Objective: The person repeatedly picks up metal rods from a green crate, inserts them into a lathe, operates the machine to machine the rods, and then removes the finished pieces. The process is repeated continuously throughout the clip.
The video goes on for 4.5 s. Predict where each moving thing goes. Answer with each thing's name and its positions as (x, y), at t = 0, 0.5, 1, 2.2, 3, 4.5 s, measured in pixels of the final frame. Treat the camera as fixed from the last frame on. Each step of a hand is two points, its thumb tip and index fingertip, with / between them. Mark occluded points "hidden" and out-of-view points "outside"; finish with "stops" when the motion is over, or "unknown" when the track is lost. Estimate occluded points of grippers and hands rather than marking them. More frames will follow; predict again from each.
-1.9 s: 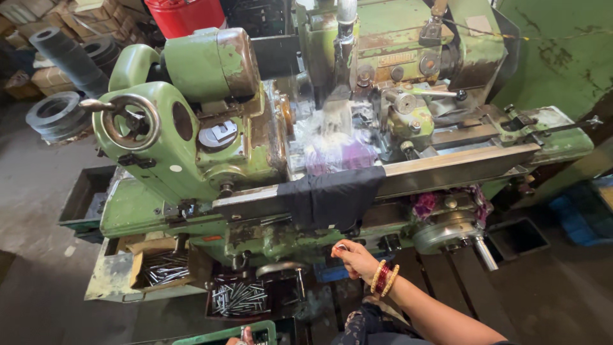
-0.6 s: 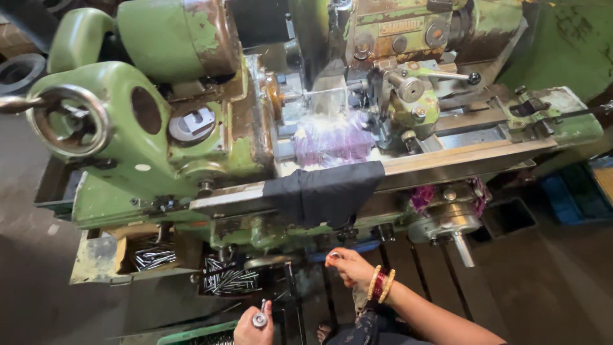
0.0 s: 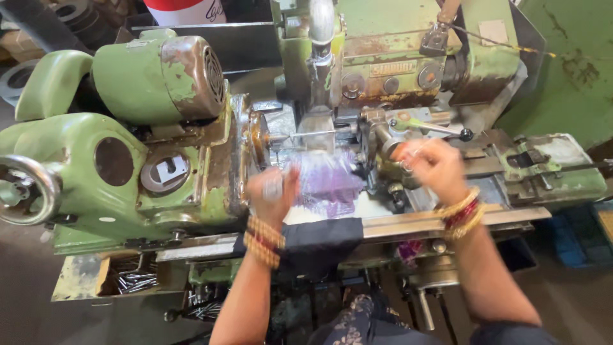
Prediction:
steel rod: (314, 133) (314, 133) (327, 133) (326, 147) (324, 149) hidden
steel rod: (272, 189) hidden hidden hidden (316, 138) (314, 134)
round metal drive dog: (272, 189) (313, 135) (312, 131) (301, 139) (295, 138) (295, 138)
small hex key: (406, 165) (458, 132) (462, 133) (460, 130) (462, 129) hidden
left hand: (299, 174)/(291, 187) (317, 128)/(323, 134) (319, 127)/(321, 131) (307, 126)/(312, 137) (296, 128)/(302, 127) (346, 155)/(340, 154)
right hand: (404, 161)/(402, 157) (458, 132)/(455, 125) (460, 132)/(456, 129) (457, 133)/(458, 133) (460, 129)/(461, 130) (491, 226)/(491, 227)

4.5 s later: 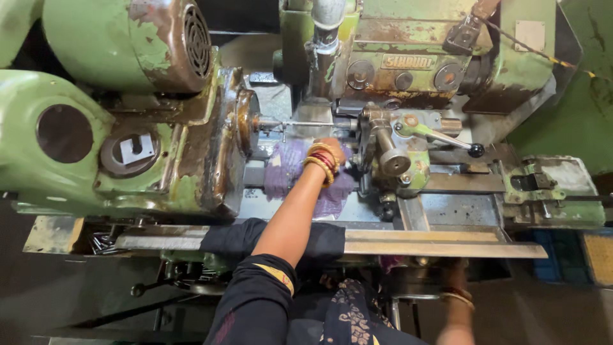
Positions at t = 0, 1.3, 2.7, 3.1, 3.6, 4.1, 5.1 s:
steel rod: hidden (182, 343) outside hidden hidden hidden hidden
round metal drive dog: hidden (199, 327) (238, 296) (260, 293) (256, 299) (216, 321) outside
small hex key: hidden hidden (270, 335) (294, 326) (292, 335) outside hidden
left hand: (338, 152)/(331, 149) (191, 338)/(182, 332) outside outside outside outside outside
right hand: (475, 251)/(475, 250) (198, 329)/(200, 338) (252, 297)/(255, 303) (278, 288)/(280, 296) (273, 296)/(275, 303) (227, 324)/(228, 335) outside

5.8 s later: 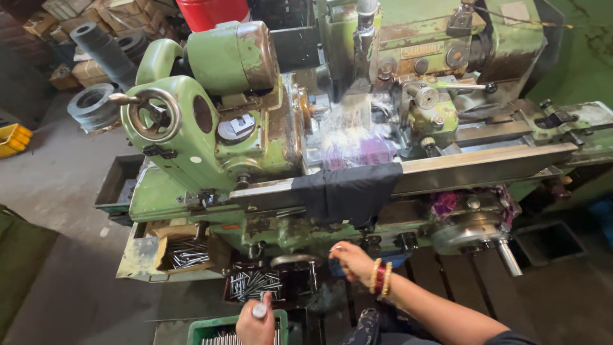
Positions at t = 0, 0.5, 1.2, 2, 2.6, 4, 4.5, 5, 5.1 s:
steel rod: hidden hidden hidden hidden hidden (350, 99) (359, 91) (354, 92) (365, 94)
steel rod: (260, 310) (255, 330) (261, 330) (264, 327) (267, 326) (375, 115) hidden hidden hidden
round metal drive dog: (260, 310) (255, 330) (261, 330) (264, 327) (267, 326) (354, 94) stops
small hex key: (336, 248) (359, 240) (366, 243) (365, 242) (367, 245) (511, 59) hidden hidden hidden
left hand: (270, 291)/(262, 309) (264, 304)/(260, 328) (268, 310)/(264, 335) (271, 309)/(266, 330) (275, 308)/(269, 330) (365, 81)/(366, 88) (356, 81)/(356, 91) (358, 83)/(359, 90) (358, 88)/(361, 96)
right hand: (333, 249)/(334, 256) (356, 241)/(357, 249) (363, 243)/(363, 251) (362, 243)/(364, 252) (364, 247)/(364, 255) (511, 55)/(512, 51) unknown

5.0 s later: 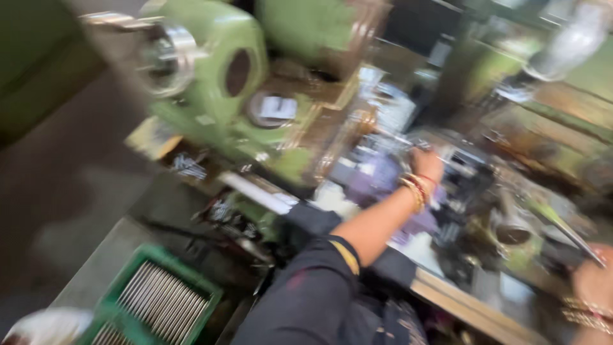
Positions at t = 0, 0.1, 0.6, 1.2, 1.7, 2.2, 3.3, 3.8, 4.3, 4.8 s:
steel rod: (421, 146) (433, 155) (424, 157) (409, 176) (411, 170) (411, 170) (214, 244) (236, 283) (202, 297) (200, 304)
steel rod: hidden hidden (424, 175) (412, 162) (414, 156) (414, 155) (415, 160) hidden hidden hidden
round metal drive dog: (420, 145) (420, 147) (412, 147) (393, 145) (391, 144) (391, 143) hidden hidden hidden hidden
round metal drive dog: (399, 144) (399, 144) (396, 144) hidden hidden hidden (212, 246) (235, 287) (226, 306) (265, 283)
tailstock lever with black knob: (567, 231) (565, 235) (561, 234) (554, 230) (541, 235) (564, 238) stops
left hand: (435, 138)/(431, 145) (432, 142)/(429, 151) (423, 141)/(418, 150) (405, 137)/(406, 148) (400, 132)/(406, 137) (406, 137)/(407, 142) (223, 241)/(214, 235) (245, 283)/(239, 271) (237, 301)/(237, 285) (206, 307)/(209, 294)
right hand: (593, 256)/(587, 259) (594, 257)/(587, 258) (590, 256)/(582, 254) (582, 258)/(585, 255) (561, 272)/(566, 268) outside (293, 292)/(295, 291) (256, 275)/(250, 281) (250, 296)/(247, 303) (297, 278)/(298, 281)

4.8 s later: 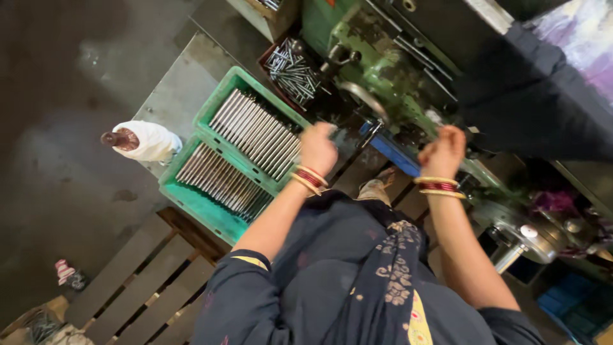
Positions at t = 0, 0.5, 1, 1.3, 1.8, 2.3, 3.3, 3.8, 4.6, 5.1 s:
steel rod: (321, 134) (260, 131) hidden hidden hidden hidden hidden hidden hidden hidden
steel rod: hidden hidden hidden hidden hidden (352, 126) (366, 135) (337, 117) (291, 132) (293, 137)
round metal drive dog: (434, 117) (449, 125) (454, 130) (450, 127) (432, 130) (367, 113) (360, 131) (337, 117) (291, 132) (293, 137)
small hex key: hidden (437, 173) hidden hidden hidden (383, 168) (403, 147) (413, 137) (442, 152) (446, 162)
left hand: (326, 138)/(331, 126) (263, 134)/(266, 121) (251, 205)/(252, 208) (257, 205)/(258, 209) (252, 196)/(251, 202) (350, 134)/(352, 107) (382, 135)/(367, 131) (352, 115)/(332, 115) (312, 125)/(294, 137) (314, 130)/(296, 142)
right hand: (448, 124)/(444, 129) (459, 136)/(456, 143) (467, 140)/(457, 147) (462, 137)/(453, 144) (441, 139)/(435, 147) (382, 124)/(374, 134) (370, 129)/(364, 151) (414, 134)/(405, 140) (443, 151)/(435, 155) (443, 161)/(435, 165)

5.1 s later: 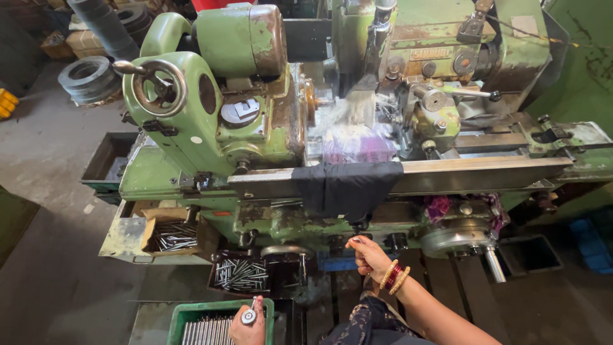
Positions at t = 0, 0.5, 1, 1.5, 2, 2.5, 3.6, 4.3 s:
steel rod: (249, 316) (253, 316) (259, 310) (285, 285) (336, 167) hidden (375, 111) (374, 110)
round metal drive dog: (249, 316) (253, 316) (259, 310) (285, 285) (336, 167) (356, 102) stops
small hex key: (354, 241) (358, 244) (358, 245) (348, 248) hidden hidden (494, 95) (494, 97)
left hand: (260, 298)/(255, 318) (264, 298)/(257, 320) (270, 294)/(263, 313) (298, 271)/(286, 287) (356, 153)/(339, 164) (364, 93)/(364, 97) stops
right hand: (352, 241)/(351, 247) (357, 245)/(355, 252) (356, 246)/(355, 253) (344, 250)/(344, 256) (404, 148)/(401, 150) (499, 85)/(498, 78) (493, 96)/(489, 90) (495, 100)/(490, 94)

